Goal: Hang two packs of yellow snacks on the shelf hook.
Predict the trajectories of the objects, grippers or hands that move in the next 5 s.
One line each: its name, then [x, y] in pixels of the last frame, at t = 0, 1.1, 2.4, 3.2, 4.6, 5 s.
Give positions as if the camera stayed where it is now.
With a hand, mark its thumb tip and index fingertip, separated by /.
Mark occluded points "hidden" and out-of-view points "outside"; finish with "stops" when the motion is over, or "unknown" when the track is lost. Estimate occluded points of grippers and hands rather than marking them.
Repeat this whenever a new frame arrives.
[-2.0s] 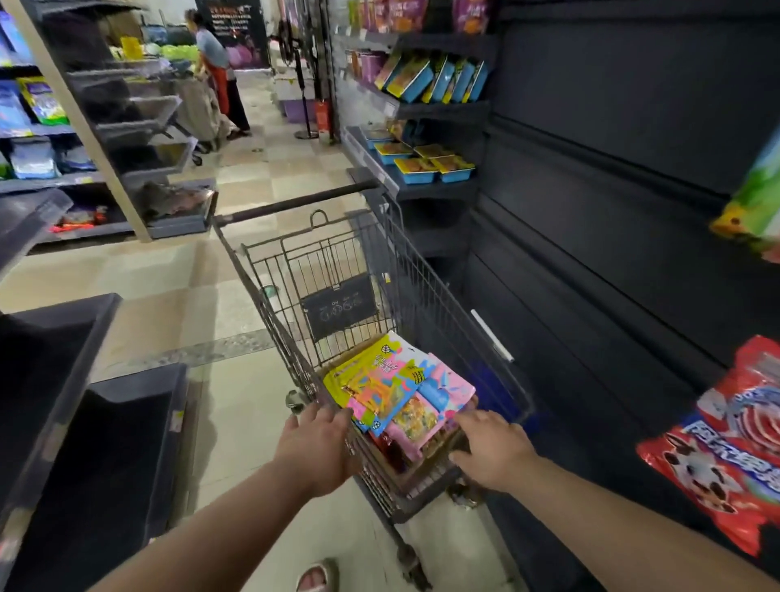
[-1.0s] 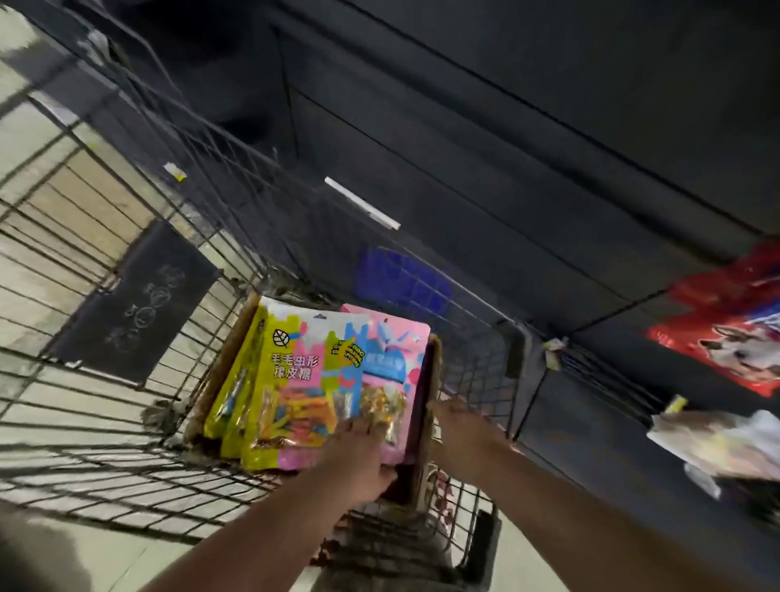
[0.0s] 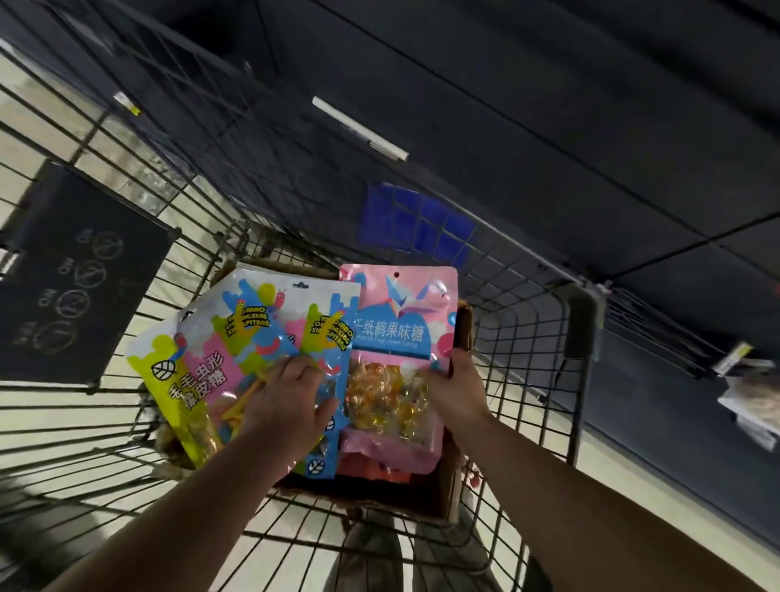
pink fruit candy bag: [395, 366] [309, 385] [336, 388] outside hidden hidden
pink fruit candy bag: hidden [407, 369] [520, 385] outside hidden hidden
left hand: [336, 393]/[325, 367] [274, 389]/[278, 379] [288, 392]/[283, 384] outside unknown
right hand: [423, 366]/[426, 355] [394, 382]/[431, 357] [539, 395]/[561, 393] unknown

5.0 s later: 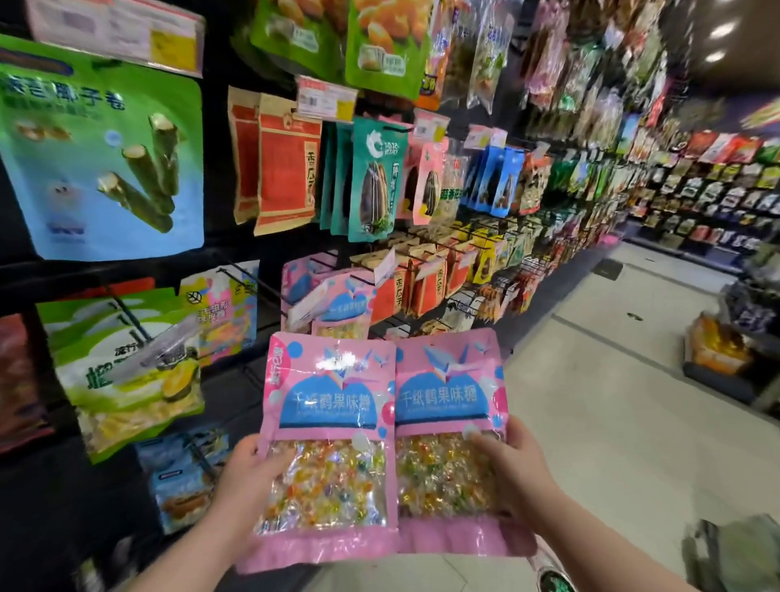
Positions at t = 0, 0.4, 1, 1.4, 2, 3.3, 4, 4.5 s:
pink fruit candy bag: [324, 452] [419, 406] [387, 393] [377, 387] [371, 383] [385, 364] [404, 341] [398, 339]
pink fruit candy bag: [453, 442] [521, 375] [463, 344] [431, 336] [410, 329] [381, 301] [383, 273] [383, 273]
left hand: [295, 449]/[288, 442] [398, 410]/[387, 408] [369, 405]/[357, 400] [360, 408]/[353, 399] [358, 405]/[348, 398] [371, 381]/[365, 372] [388, 355]/[383, 348] [383, 352]/[375, 347]
right hand: [458, 437]/[473, 421] [512, 375]/[514, 368] [459, 345]/[457, 337] [425, 334]/[424, 330] [413, 326]/[404, 321] [385, 314]/[385, 312] [414, 326]/[407, 323] [407, 324]/[401, 322]

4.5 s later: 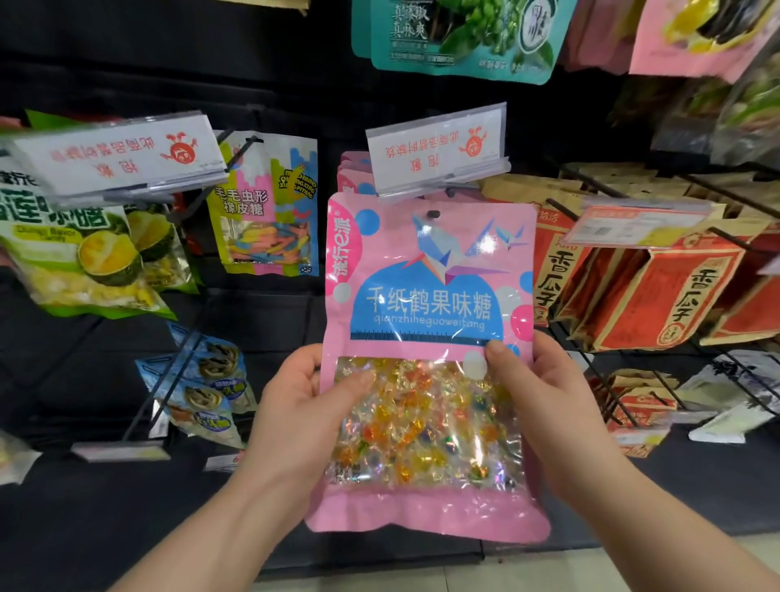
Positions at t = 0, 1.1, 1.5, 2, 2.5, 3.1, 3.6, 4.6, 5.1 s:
pink fruit candy bag: [429, 366] [407, 278] [413, 290] [413, 290] hidden hidden hidden hidden hidden
left hand: [372, 376]/[364, 356] [374, 336]/[347, 296] [303, 449]/[261, 322] unknown
right hand: [487, 344]/[477, 332] [447, 328]/[468, 288] [389, 437]/[395, 313] unknown

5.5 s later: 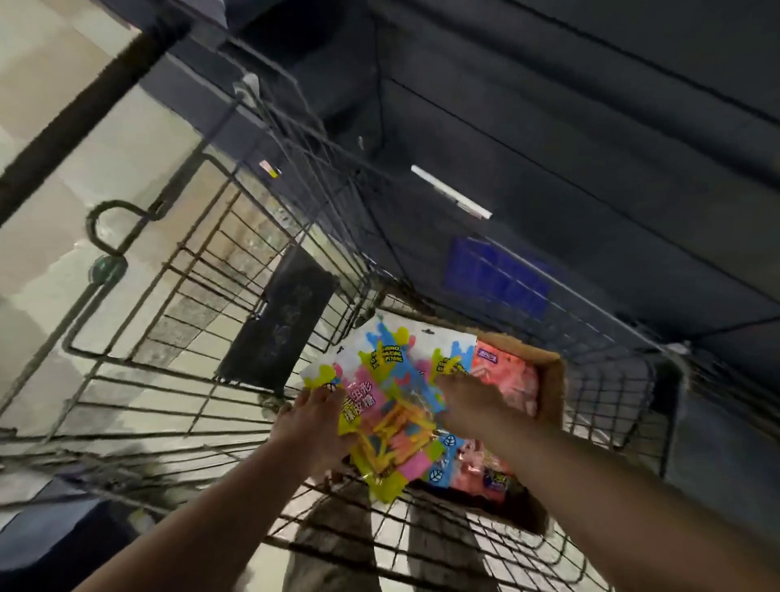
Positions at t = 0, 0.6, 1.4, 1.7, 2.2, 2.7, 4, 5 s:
yellow gummy worm bag: [378, 409] [383, 401] [488, 411] [493, 410] [542, 400] [771, 582] hidden hidden
yellow gummy worm bag: [446, 366] [446, 366] [406, 397] [409, 395] [410, 345] [565, 363] outside outside
left hand: [362, 430]/[344, 382] [353, 415]/[344, 394] [411, 409]/[387, 394] [410, 411]/[403, 400] [401, 360]/[396, 350] [532, 378]/[528, 373] unknown
right hand: [434, 414]/[435, 375] [410, 392]/[416, 380] [510, 428]/[522, 419] [520, 434]/[523, 426] [560, 435]/[555, 448] outside unknown

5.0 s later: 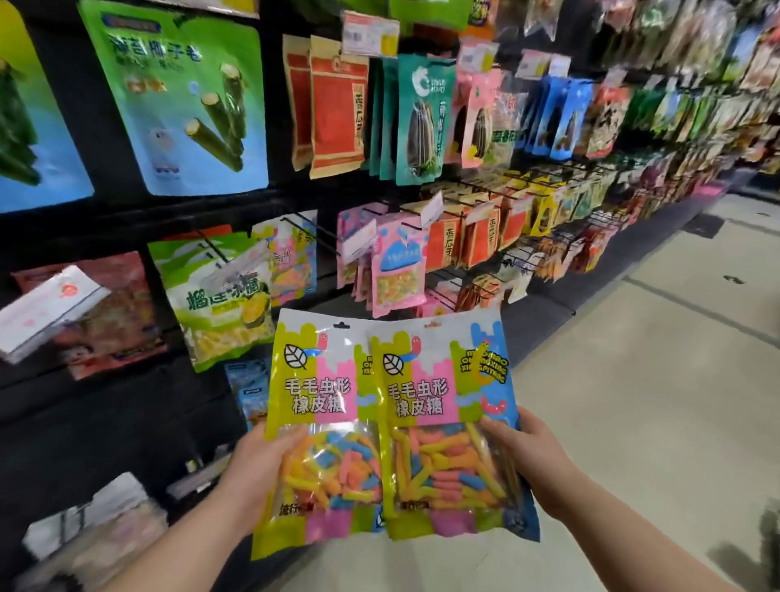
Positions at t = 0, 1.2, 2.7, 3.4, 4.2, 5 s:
yellow gummy worm bag: [453, 425] [400, 336] [361, 303] [340, 284] hidden [314, 260]
yellow gummy worm bag: [324, 430] [345, 369] [334, 358] [345, 362] [385, 316] [366, 308]
left hand: [309, 429]/[314, 424] [325, 394]/[318, 396] [301, 403]/[294, 399] [316, 404]/[310, 400] [368, 337]/[365, 333] [346, 327]/[343, 325]
right hand: [480, 419]/[476, 413] [414, 323]/[407, 333] [376, 292]/[373, 299] [358, 300]/[364, 296] [405, 314]/[398, 308] [380, 303]/[376, 301]

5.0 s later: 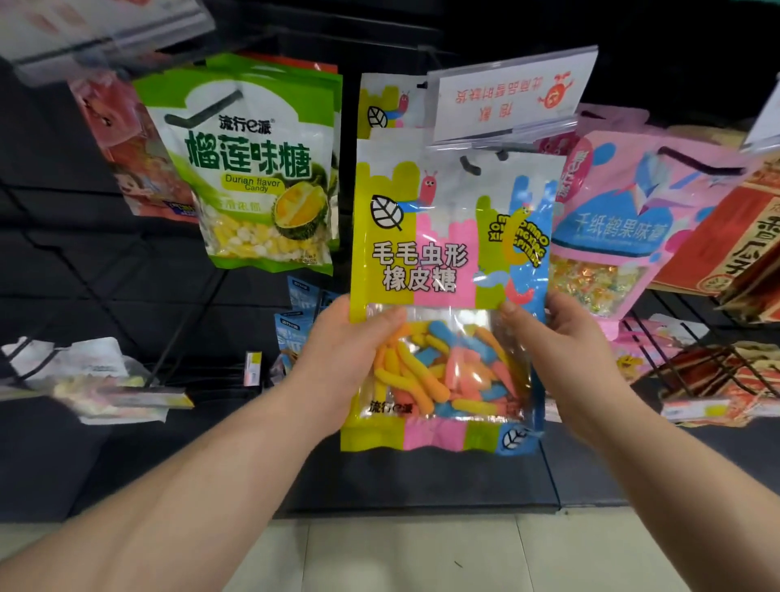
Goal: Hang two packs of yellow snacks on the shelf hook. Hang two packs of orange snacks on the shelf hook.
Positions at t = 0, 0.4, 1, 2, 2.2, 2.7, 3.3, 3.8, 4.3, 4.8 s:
yellow gummy worm bag: [451, 295] [436, 243] [435, 225] [288, 218] hidden hidden hidden hidden hidden hidden
left hand: [403, 312]/[402, 304] [398, 262]/[389, 257] [399, 278]/[355, 243] unknown
right hand: [501, 299]/[499, 291] [475, 254]/[483, 260] [469, 300]/[491, 253] unknown

